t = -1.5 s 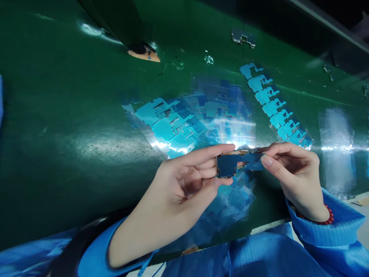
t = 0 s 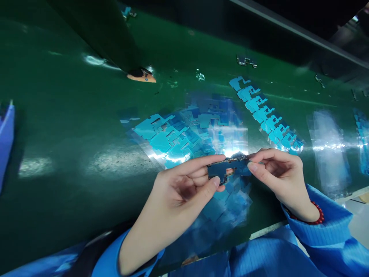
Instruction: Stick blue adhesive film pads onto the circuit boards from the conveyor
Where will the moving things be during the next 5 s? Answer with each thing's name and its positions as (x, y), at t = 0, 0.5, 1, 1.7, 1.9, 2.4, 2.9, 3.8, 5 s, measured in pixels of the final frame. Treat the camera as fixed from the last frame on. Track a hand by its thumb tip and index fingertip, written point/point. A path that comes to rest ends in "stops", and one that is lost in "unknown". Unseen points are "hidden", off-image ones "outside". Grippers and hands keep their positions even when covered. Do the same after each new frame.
small circuit board: (229, 168) (228, 170) (228, 169) (225, 169) (226, 169) (226, 169) (268, 45) stops
blue adhesive film pad: (229, 168) (228, 170) (228, 169) (225, 168) (226, 169) (226, 167) (268, 45) stops
blue adhesive film pad: hidden hidden hidden hidden hidden hidden hidden (214, 138) (222, 167)
clear plastic backing sheet: hidden hidden hidden hidden hidden hidden hidden (216, 162) (218, 197)
left hand: (225, 178)/(225, 158) (223, 165)/(223, 161) (221, 165)/(222, 159) (221, 164)/(220, 160) (218, 163)/(218, 157) (216, 159)/(219, 150) (153, 129)/(169, 125) (202, 144)/(206, 155) (223, 174)/(214, 197)
right hand: (247, 169)/(250, 166) (245, 169)/(249, 164) (247, 169)/(250, 163) (237, 195)/(227, 179) (253, 167)/(245, 158) (241, 164)/(241, 173) unknown

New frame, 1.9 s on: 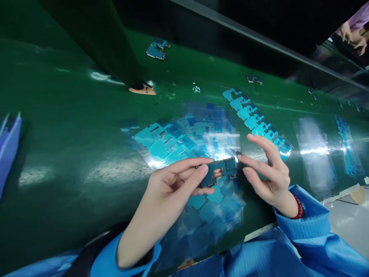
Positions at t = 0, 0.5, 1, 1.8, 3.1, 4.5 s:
small circuit board: (218, 171) (219, 171) (250, 68) stops
blue adhesive film pad: (218, 170) (219, 169) (250, 68) stops
blue adhesive film pad: hidden hidden hidden (208, 143) (215, 170) (229, 169)
clear plastic backing sheet: hidden hidden hidden (210, 165) (212, 198) (224, 190)
left hand: (211, 166)/(212, 161) (209, 162)/(213, 155) (155, 137)/(168, 133) (197, 150)/(201, 160) (216, 176)/(208, 197) (185, 145)/(179, 123)
right hand: (244, 170)/(236, 161) (233, 167)/(234, 175) unknown

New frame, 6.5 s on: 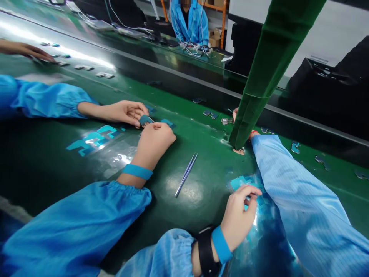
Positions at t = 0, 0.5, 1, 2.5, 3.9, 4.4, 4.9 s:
small circuit board: hidden hidden (283, 135) (291, 230) (289, 234) (287, 235) (284, 234)
left hand: (253, 198)/(264, 199) (255, 203)/(266, 201) (256, 197)/(264, 195) (289, 244)/(292, 218) (289, 249)/(287, 222) (289, 249)/(290, 223) (287, 243)/(286, 223)

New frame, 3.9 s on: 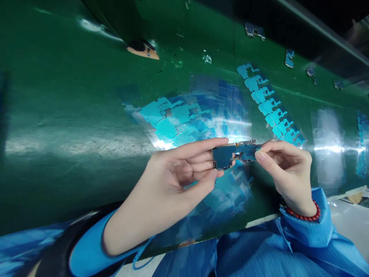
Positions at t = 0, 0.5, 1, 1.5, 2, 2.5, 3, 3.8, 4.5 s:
small circuit board: (234, 153) (234, 154) (231, 155) (226, 156) (216, 156) (216, 146) (226, 130) (247, 56) (247, 56)
blue adhesive film pad: (236, 155) (235, 155) (232, 156) (227, 156) (217, 156) (216, 145) (226, 129) (247, 56) (247, 56)
clear plastic backing sheet: hidden hidden hidden hidden hidden hidden hidden (214, 169) (218, 192)
left hand: (226, 171)/(229, 142) (225, 171)/(232, 142) (224, 166)/(227, 144) (226, 162)/(225, 145) (227, 160)/(222, 147) (228, 156)/(221, 142) (229, 153)/(218, 131) (156, 113)/(181, 115) (223, 146)/(212, 144)
right hand: (254, 154)/(258, 156) (253, 154)/(257, 155) (252, 155)/(255, 157) (249, 157)/(253, 157) (249, 157)/(251, 157) (263, 140)/(257, 144) (248, 139)/(245, 144) (228, 177)/(217, 155) (240, 203)/(226, 172)

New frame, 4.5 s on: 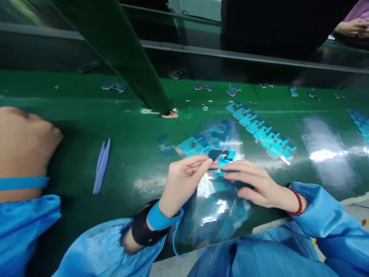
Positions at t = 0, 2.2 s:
clear plastic backing sheet: (216, 192) (329, 151)
right hand: (232, 198)/(221, 178) (332, 142)/(329, 148)

